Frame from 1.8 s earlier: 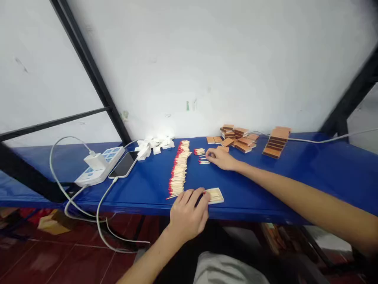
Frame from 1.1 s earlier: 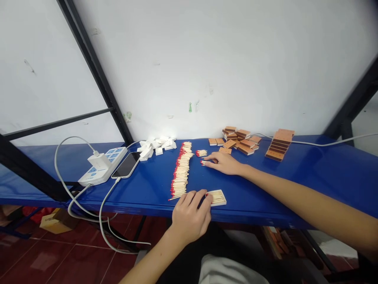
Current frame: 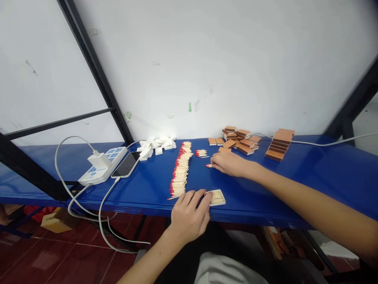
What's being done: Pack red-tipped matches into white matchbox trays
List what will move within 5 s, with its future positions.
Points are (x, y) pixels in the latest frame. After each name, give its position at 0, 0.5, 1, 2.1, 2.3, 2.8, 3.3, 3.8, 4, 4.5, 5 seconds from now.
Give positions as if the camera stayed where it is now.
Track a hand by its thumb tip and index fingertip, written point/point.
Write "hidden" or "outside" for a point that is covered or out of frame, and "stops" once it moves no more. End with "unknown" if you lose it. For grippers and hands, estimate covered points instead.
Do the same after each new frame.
small bunch of red-tipped matches: (210, 166) (214, 167) (214, 168) (215, 170) (214, 175) (213, 190) (213, 196) (214, 195) (214, 196) (215, 196) hidden
right hand: (213, 165)/(215, 167) (218, 168)/(219, 170) (217, 168)/(219, 171) (219, 172)/(219, 174) (219, 177)/(218, 177) (218, 192)/(213, 193) (214, 200)/(212, 199) (219, 197)/(216, 195) (219, 198)/(217, 196) (216, 200)/(216, 196) (220, 159)/(221, 158)

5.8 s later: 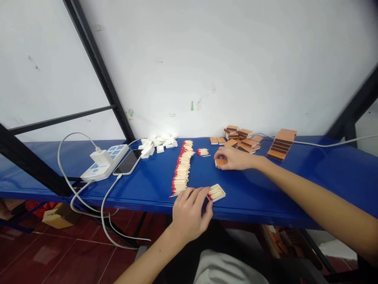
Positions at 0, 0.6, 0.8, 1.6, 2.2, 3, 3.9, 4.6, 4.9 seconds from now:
brown matchbox sleeve: (221, 162) (221, 183) (221, 183) (220, 184) (218, 188) (212, 195) (276, 151) stops
left hand: (209, 201)/(211, 190) (209, 200)/(209, 188) (209, 201)/(209, 189) (206, 201)/(208, 191) (212, 202)/(211, 191) (217, 206)/(210, 191) (205, 199)/(212, 192) (170, 144)/(174, 138) (174, 145)/(176, 146)
right hand: (218, 167)/(216, 161) (225, 198)/(209, 180) (225, 197)/(210, 183) (223, 199)/(210, 185) (220, 204)/(208, 190) (217, 214)/(208, 198) (274, 156)/(270, 153) (230, 152)/(222, 147) (235, 148)/(223, 145)

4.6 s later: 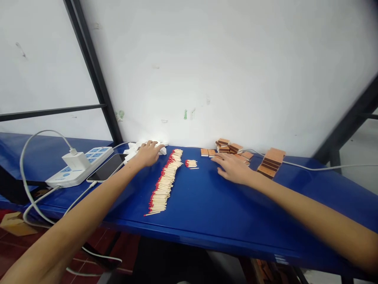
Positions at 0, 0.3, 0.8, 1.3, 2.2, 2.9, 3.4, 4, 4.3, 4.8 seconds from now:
empty white matchbox tray: hidden hidden hidden (160, 160) (206, 222) stops
left hand: (157, 152)/(163, 146) (162, 154)/(164, 154) (163, 156)/(166, 153) (166, 160)/(169, 150) (190, 245)/(181, 259) (193, 249)/(182, 273) (192, 251)/(182, 274) (195, 255)/(186, 273) (194, 255)/(184, 274) (194, 258)/(183, 275)
right hand: (218, 168)/(211, 161) (224, 163)/(213, 159) (219, 177)/(208, 169) (192, 168)/(186, 162) (186, 169)/(182, 173) (185, 166)/(184, 171) (194, 163)/(193, 166) (198, 178)/(194, 177) (198, 181)/(193, 179) (198, 179)/(191, 176)

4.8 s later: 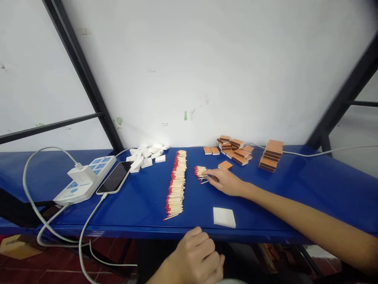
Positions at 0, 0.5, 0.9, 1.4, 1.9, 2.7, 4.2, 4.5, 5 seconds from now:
left hand: (217, 250)/(210, 266) (217, 251)/(209, 268) (214, 258)/(209, 269) (215, 260)/(211, 268) (212, 257)/(219, 257) (216, 237)/(224, 218) stops
right hand: (208, 176)/(200, 175) (207, 179)/(205, 183) (209, 178)/(210, 179) (208, 179)/(206, 178) (209, 180)/(209, 182) (208, 181)/(207, 181) (210, 183)/(202, 184) (211, 182)/(203, 183) (210, 181)/(204, 181)

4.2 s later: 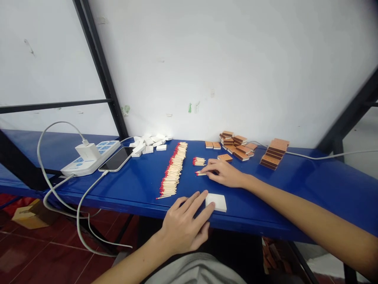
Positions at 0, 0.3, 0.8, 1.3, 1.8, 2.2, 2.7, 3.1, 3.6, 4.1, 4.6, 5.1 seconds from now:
right hand: (207, 173)/(199, 174) (208, 172)/(200, 173) (207, 171)/(201, 172) (207, 171)/(202, 171) (205, 173)/(199, 165) stops

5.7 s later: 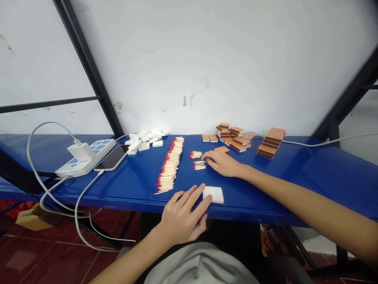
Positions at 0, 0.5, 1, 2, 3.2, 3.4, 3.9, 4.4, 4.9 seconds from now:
empty white matchbox tray: (213, 194) (213, 194) (213, 194) (205, 186) stops
left hand: (202, 213)/(211, 197) (203, 212)/(211, 197) (203, 213)/(211, 197) (202, 213)/(205, 189) stops
right hand: (207, 160)/(201, 162) (204, 160)/(197, 160) (199, 167)/(194, 161) (200, 169)/(197, 169) (202, 168)/(196, 167) (204, 168)/(199, 171) (204, 168)/(197, 169) (204, 169)/(199, 171) (205, 171)/(200, 171)

